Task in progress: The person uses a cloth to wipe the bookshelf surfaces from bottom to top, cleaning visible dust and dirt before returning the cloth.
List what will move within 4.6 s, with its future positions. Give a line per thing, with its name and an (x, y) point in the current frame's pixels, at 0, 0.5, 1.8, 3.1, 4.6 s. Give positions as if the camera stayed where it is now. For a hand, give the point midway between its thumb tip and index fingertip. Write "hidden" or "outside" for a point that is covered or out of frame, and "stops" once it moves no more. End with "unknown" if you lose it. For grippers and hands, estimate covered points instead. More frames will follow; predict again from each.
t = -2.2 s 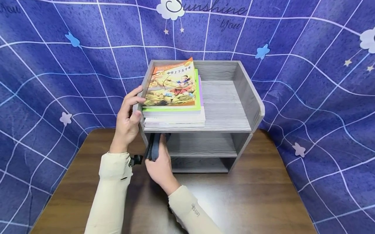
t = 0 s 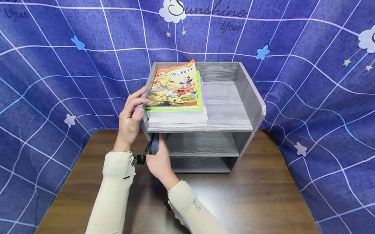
dark gray cloth with pink stripe: (154, 144) (156, 142) (159, 140) (177, 140) (174, 142)
right hand: (150, 140) (150, 139) (152, 138) (174, 135) (170, 136)

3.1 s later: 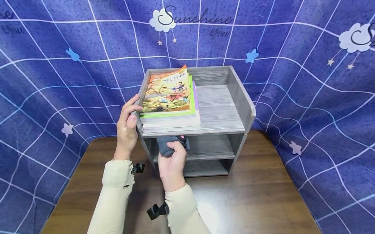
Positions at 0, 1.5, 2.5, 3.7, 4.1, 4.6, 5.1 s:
dark gray cloth with pink stripe: (171, 144) (168, 146) (177, 142) (210, 143) (161, 146) (165, 143) (200, 141)
right hand: (168, 139) (164, 140) (175, 137) (205, 140) (158, 137) (160, 135) (197, 133)

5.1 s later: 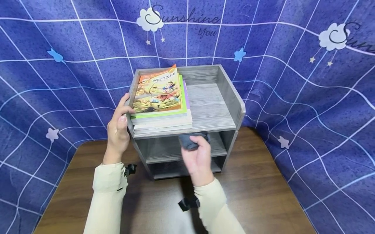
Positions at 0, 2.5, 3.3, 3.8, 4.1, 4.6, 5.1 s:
dark gray cloth with pink stripe: (192, 140) (207, 145) (205, 146) (227, 139) (230, 139) (228, 140) (225, 142)
left hand: (126, 114) (206, 154) (202, 147) (229, 135) (232, 137) (226, 139) (221, 142)
right hand: (189, 132) (229, 98) stops

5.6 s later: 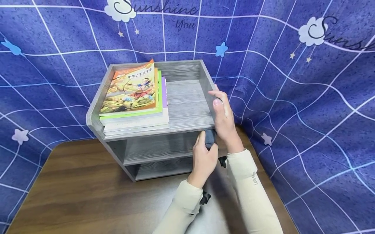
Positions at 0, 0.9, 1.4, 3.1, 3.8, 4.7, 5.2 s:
dark gray cloth with pink stripe: (209, 138) (208, 142) (196, 137) (191, 102) (190, 106) (174, 92) (174, 86)
left hand: (208, 139) (204, 141) (201, 147) (196, 118) (96, 96) (94, 101) (96, 101)
right hand: (208, 97) (208, 98) (208, 98) (209, 99) (200, 97) (164, 91) (162, 84)

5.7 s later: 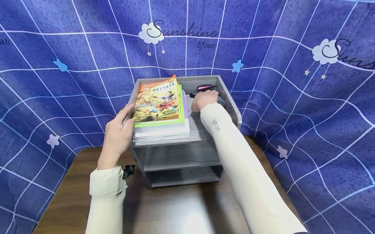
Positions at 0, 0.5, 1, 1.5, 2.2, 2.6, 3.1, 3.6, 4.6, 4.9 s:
dark gray cloth with pink stripe: (207, 96) (206, 95) (208, 103) (211, 109) (211, 117) (211, 117) (211, 124) (193, 86) (200, 96) (201, 102)
right hand: (194, 100) (195, 99) (197, 104) (198, 112) (198, 127) (204, 130) (208, 134) (192, 90) (194, 105) (198, 112)

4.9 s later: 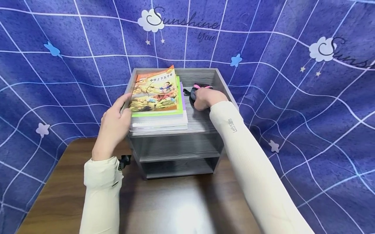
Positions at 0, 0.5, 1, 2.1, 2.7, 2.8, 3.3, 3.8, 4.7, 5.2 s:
dark gray cloth with pink stripe: (200, 95) (203, 108) (204, 120) hidden (191, 87) (191, 89) (196, 103) (199, 116) (206, 143) (211, 106)
left hand: (125, 100) (124, 100) (125, 99) (126, 100) (125, 100) (125, 100) (126, 100) (125, 99) (126, 100) (126, 127)
right hand: (196, 105) (195, 116) (196, 128) unknown

